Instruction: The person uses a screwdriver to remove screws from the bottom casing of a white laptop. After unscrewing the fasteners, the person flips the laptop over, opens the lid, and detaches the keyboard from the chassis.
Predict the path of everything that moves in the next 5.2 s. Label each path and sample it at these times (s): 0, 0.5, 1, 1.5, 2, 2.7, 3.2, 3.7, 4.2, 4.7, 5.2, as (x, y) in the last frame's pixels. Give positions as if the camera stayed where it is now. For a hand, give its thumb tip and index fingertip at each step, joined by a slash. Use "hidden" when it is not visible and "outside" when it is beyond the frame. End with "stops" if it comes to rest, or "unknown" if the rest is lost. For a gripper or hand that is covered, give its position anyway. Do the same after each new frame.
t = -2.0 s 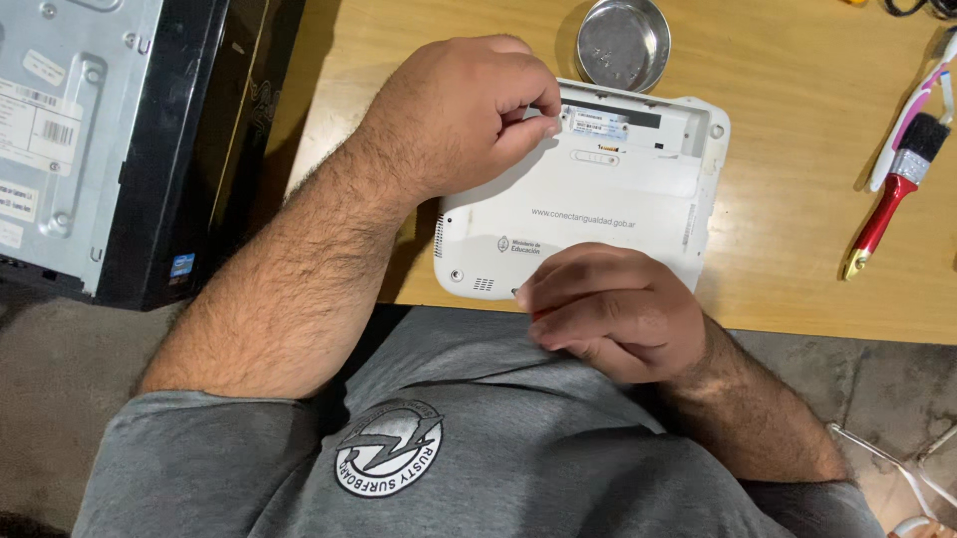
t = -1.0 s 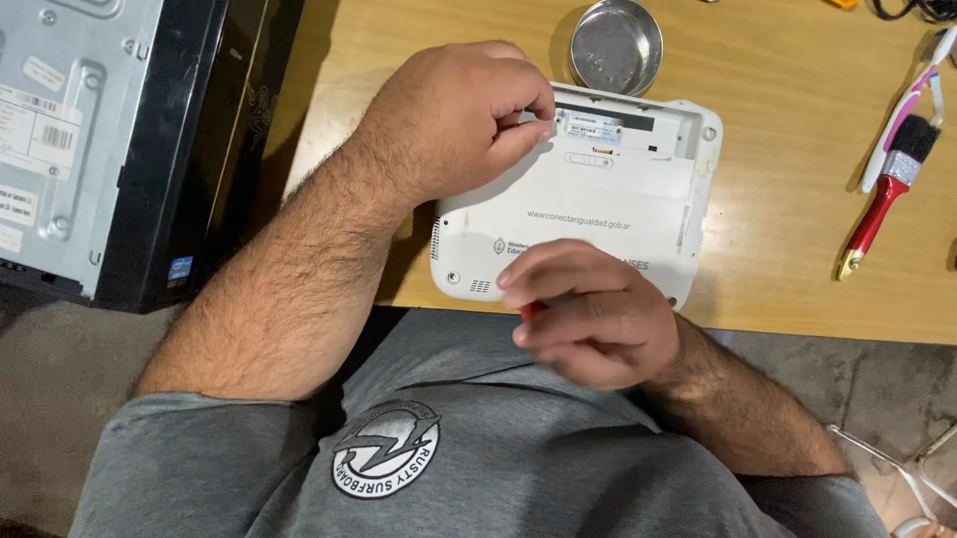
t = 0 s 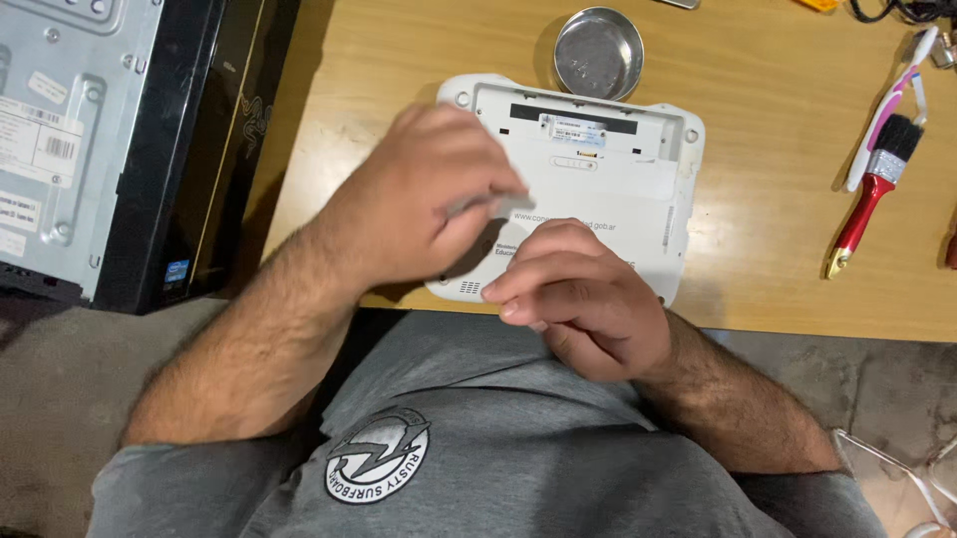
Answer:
left hand: (492, 206)/(522, 210) (520, 317)/(527, 307) (498, 274)/(493, 275) (476, 197)/(472, 205) (481, 201)/(475, 211) stops
right hand: (538, 321)/(510, 322) (540, 328)/(517, 324) (543, 330)/(512, 327) (528, 331)/(505, 322) (531, 325)/(505, 313) (518, 348)/(512, 338) (521, 346)/(511, 339) (522, 342)/(511, 336) (525, 332)/(507, 323) (532, 325)/(502, 321) (523, 331)/(504, 319)

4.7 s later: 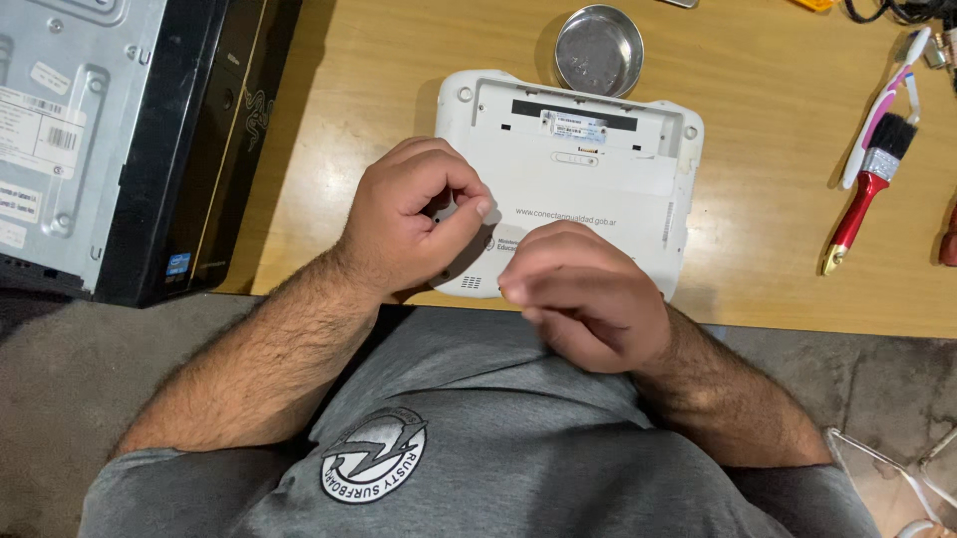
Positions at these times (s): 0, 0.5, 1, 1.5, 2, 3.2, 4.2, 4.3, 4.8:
orange and red precision screwdriver: (515, 295) (512, 293) (510, 291) (509, 289) (570, 279) (638, 252) (659, 255) (613, 266) (448, 281)
left hand: (488, 196)/(479, 209) (487, 198)/(481, 211) (488, 198)/(479, 211) (486, 197)/(481, 210) (502, 265)/(506, 233) (520, 231)/(517, 229) (503, 135)/(509, 132) (460, 176)/(472, 171) (421, 255)/(442, 245)
right hand: (534, 317)/(504, 313) (524, 323)/(506, 312) (534, 318)/(506, 316) (536, 302)/(502, 292) (608, 299)/(599, 284) (686, 279)/(709, 264) (689, 279)/(710, 257) (635, 289)/(645, 263) (465, 306)/(446, 284)

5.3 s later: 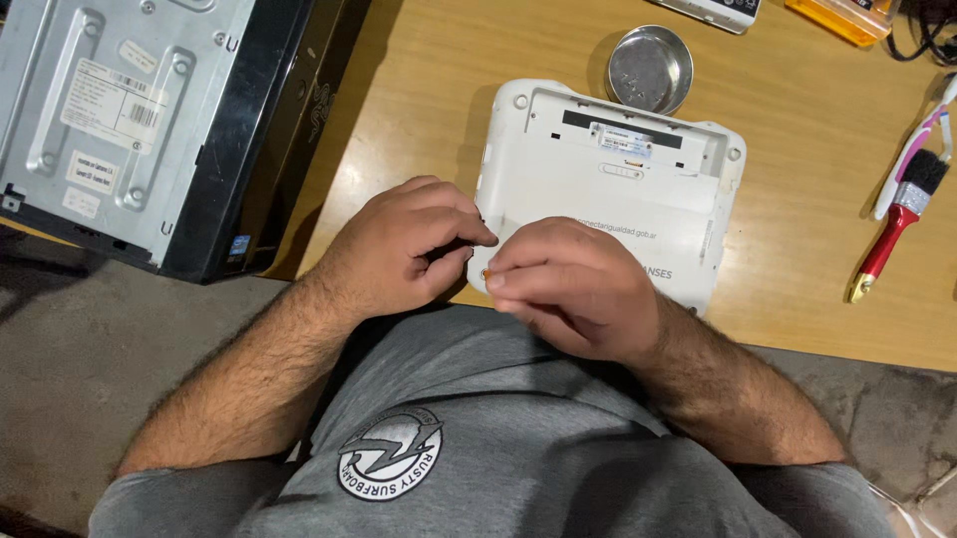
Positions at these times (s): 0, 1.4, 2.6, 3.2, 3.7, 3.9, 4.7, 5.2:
left hand: (474, 252)/(489, 249) (492, 274)/(497, 265) (486, 265)/(492, 264) (483, 260)/(487, 263) (482, 249)/(488, 252) stops
right hand: (504, 310)/(490, 295) (501, 311)/(493, 295) (500, 324)/(484, 315) (520, 310)/(492, 301) (513, 306)/(497, 296) (510, 305)/(504, 303) (524, 293)/(492, 295) (522, 295)/(493, 285)

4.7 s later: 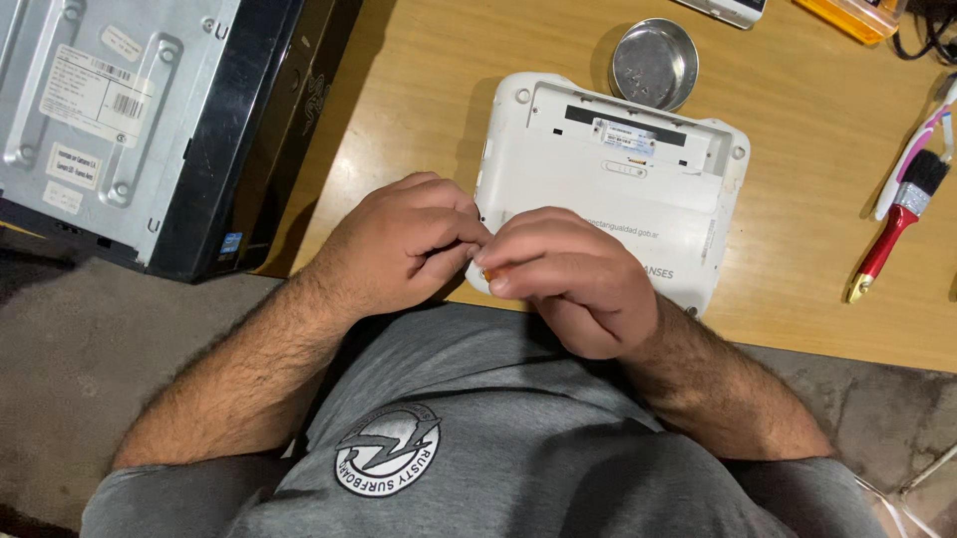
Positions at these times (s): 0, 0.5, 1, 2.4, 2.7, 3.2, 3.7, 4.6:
right hand: (527, 295)/(494, 297) (525, 297)/(495, 287) (523, 303)/(494, 287) (513, 310)/(497, 295) (524, 291)/(496, 286) (520, 288)/(494, 279) (526, 301)/(492, 284) (515, 307)/(499, 289)

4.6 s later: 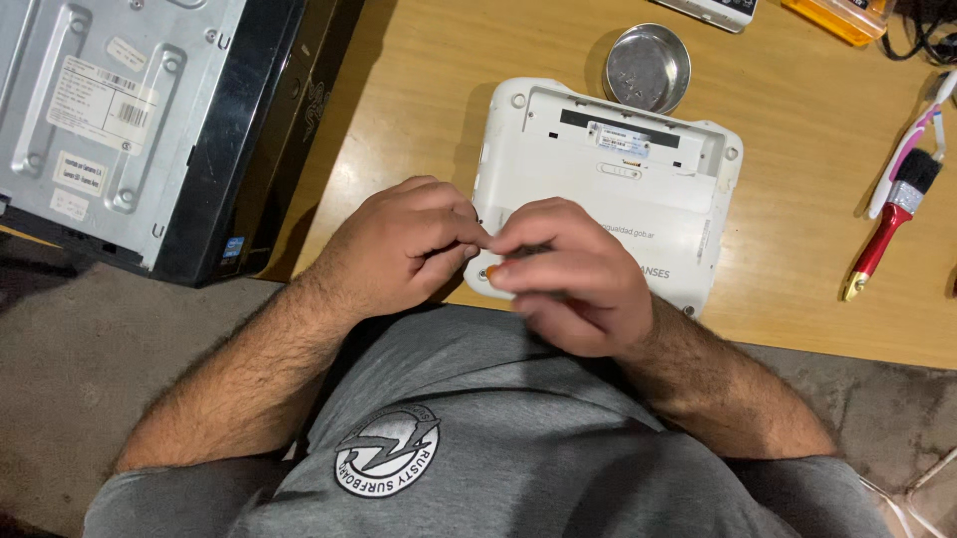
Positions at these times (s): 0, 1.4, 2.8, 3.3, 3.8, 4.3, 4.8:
orange and red precision screwdriver: (496, 272) (531, 266) (740, 285) (803, 249) (784, 138) (634, 136) (623, 149)
left hand: (479, 246)/(483, 252) (486, 276)/(489, 255) (642, 72)/(612, 66) (552, 33)/(566, 24) (511, 71)/(536, 60) (515, 91)/(530, 83) (524, 100)/(537, 83)
right hand: (512, 307)/(496, 289) (538, 287)/(541, 276) (756, 304)/(783, 293) (832, 288)/(857, 263) (746, 159)/(800, 130) (608, 150)/(619, 142) (598, 160)/(602, 153)

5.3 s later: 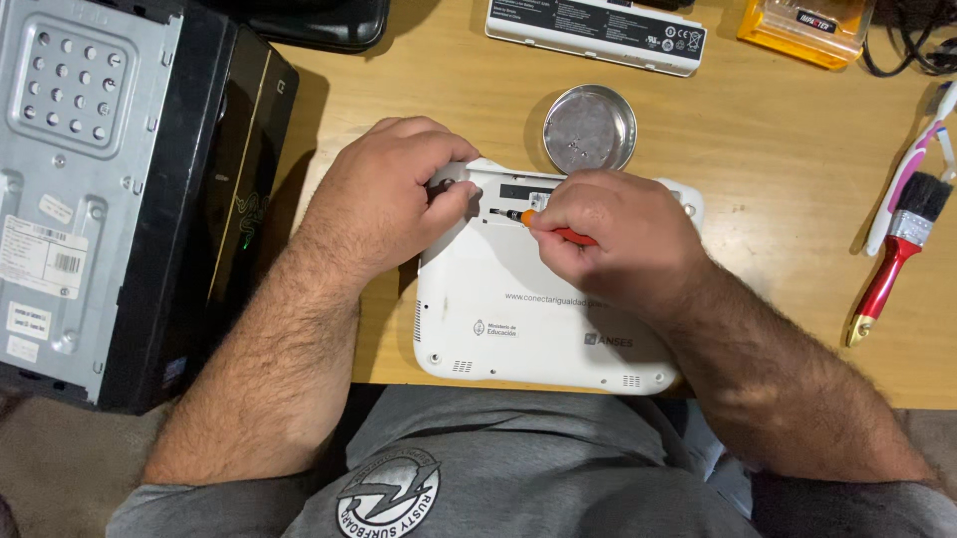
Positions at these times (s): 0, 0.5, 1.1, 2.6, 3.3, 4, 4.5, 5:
orange and red precision screwdriver: (553, 227) (713, 196) (721, 223) (711, 229) (708, 234) (713, 240) (641, 193) (663, 197)
left hand: (471, 198)/(471, 166) (463, 193)/(472, 161) (473, 194)/(480, 158) (471, 186)/(483, 158) (471, 186)/(483, 159) (474, 185)/(483, 158) (473, 184)/(482, 164) (555, 222)/(547, 210)
right hand: (549, 236)/(539, 239) (657, 212)/(678, 193) (682, 229)/(692, 226) (674, 234)/(682, 234) (674, 238)/(682, 238) (674, 247)/(681, 242) (600, 199)/(603, 189) (648, 208)/(649, 195)

